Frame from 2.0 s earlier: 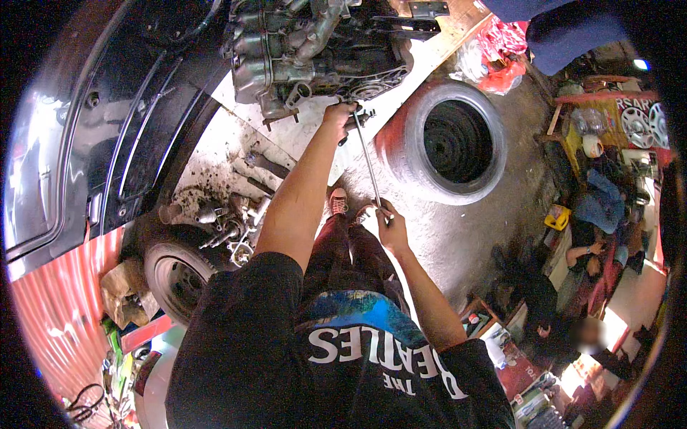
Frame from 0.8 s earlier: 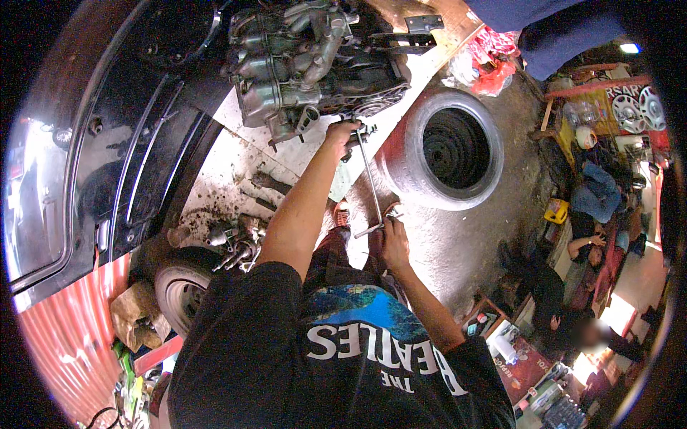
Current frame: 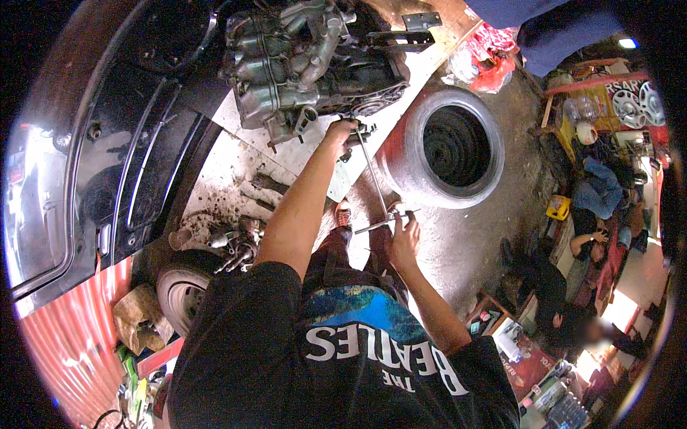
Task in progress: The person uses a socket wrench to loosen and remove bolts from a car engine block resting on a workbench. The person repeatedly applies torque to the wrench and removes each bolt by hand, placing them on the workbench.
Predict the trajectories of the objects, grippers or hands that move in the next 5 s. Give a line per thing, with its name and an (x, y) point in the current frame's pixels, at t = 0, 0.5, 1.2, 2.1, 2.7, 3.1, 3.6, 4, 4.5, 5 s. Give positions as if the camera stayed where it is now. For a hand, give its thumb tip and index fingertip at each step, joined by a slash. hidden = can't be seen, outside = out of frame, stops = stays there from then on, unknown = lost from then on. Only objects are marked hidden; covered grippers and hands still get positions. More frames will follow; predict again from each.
right hand: (389, 232)/(400, 213) (380, 227)/(385, 216) (383, 233)/(392, 213) (392, 223)/(383, 221) (388, 229)/(397, 208) (379, 219)/(380, 221) (387, 225)/(389, 229) (382, 226)/(390, 204) (376, 218)/(385, 202) (397, 208)/(384, 208)

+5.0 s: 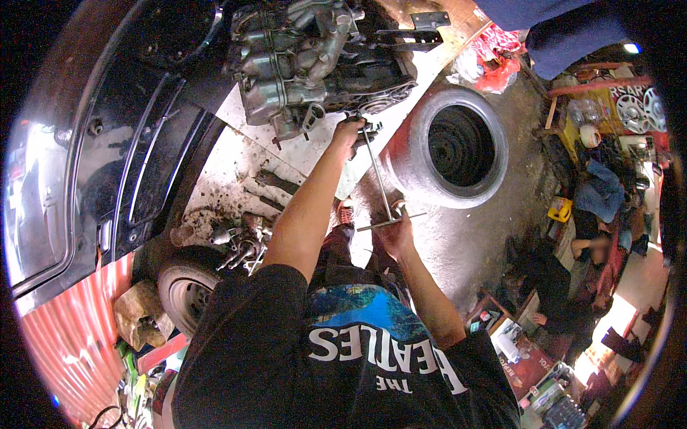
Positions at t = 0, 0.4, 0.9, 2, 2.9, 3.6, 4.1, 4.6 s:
right hand: (401, 207)/(388, 206) (383, 225)/(397, 205) (391, 208)/(385, 209) (375, 215)/(385, 207) (386, 228)/(397, 209) (381, 213)/(380, 212) (403, 214)/(398, 214) (370, 217)/(389, 201)

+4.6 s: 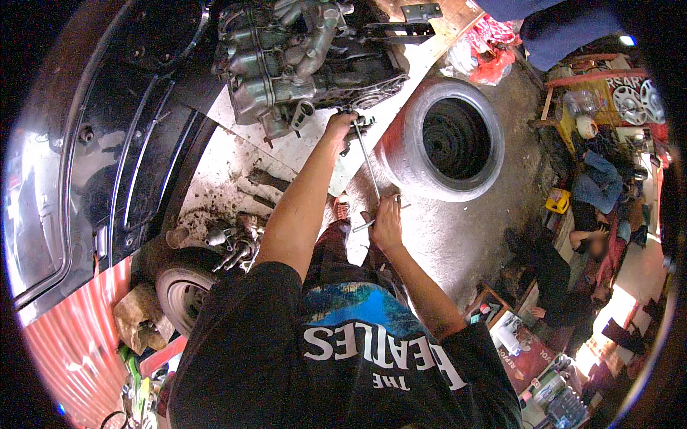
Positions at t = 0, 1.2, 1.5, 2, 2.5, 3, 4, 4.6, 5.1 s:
right hand: (365, 212)/(383, 196) (367, 214)/(380, 201) (384, 202)/(377, 203) (395, 222)/(419, 209) (361, 216)/(375, 210) (393, 195)/(379, 201) (399, 194)/(389, 208) (385, 217)/(403, 196) (390, 195)/(380, 209)

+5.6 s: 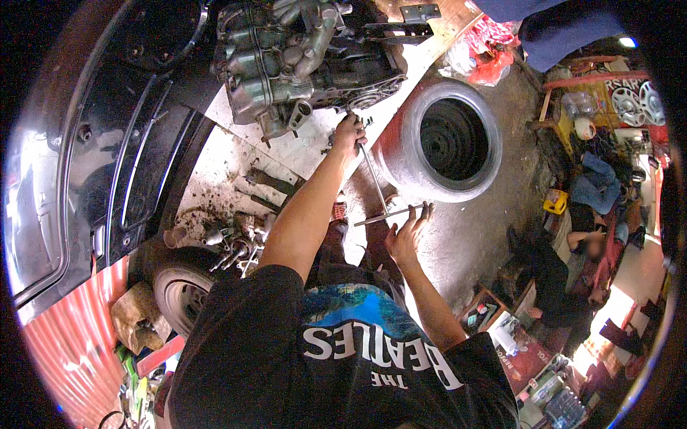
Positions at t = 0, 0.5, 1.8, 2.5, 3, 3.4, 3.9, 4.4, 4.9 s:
right hand: (397, 224)/(418, 205) (365, 214)/(378, 200) (394, 192)/(381, 206) (383, 217)/(397, 198) (393, 195)/(380, 201) (412, 204)/(411, 202) (373, 206)/(384, 198) (392, 194)/(377, 197) (371, 211)/(388, 198)

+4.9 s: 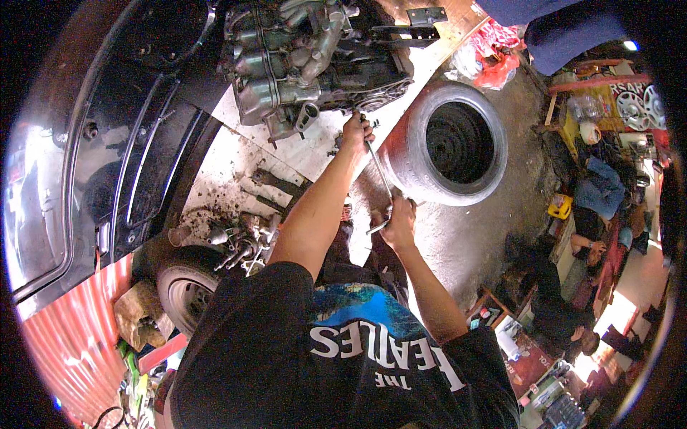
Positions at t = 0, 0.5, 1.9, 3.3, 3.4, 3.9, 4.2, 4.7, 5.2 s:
right hand: (376, 213)/(392, 201) (399, 196)/(392, 204) (409, 194)/(390, 195) (408, 223)/(420, 203) (404, 223)/(412, 202) (378, 215)/(393, 207) (413, 197)/(394, 207) (404, 222)/(417, 209) (375, 214)/(392, 205)

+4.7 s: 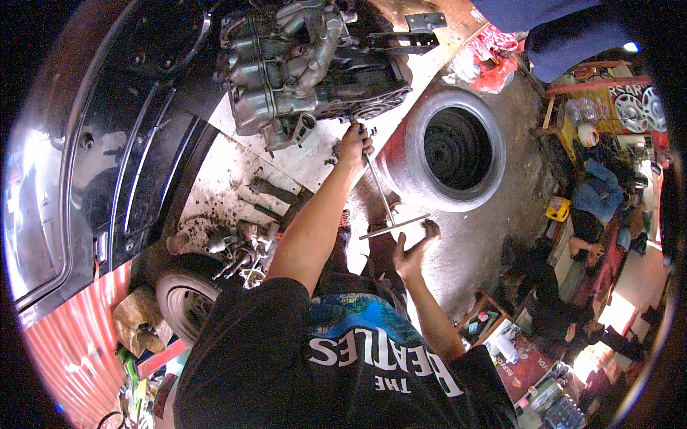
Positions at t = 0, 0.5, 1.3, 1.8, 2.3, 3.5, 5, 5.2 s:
right hand: (402, 232)/(416, 218) (373, 223)/(390, 213) (406, 211)/(403, 210) (373, 222)/(389, 207) (374, 219)/(383, 215) (386, 213)/(389, 206) (392, 207)/(388, 219) (406, 220)/(407, 219)

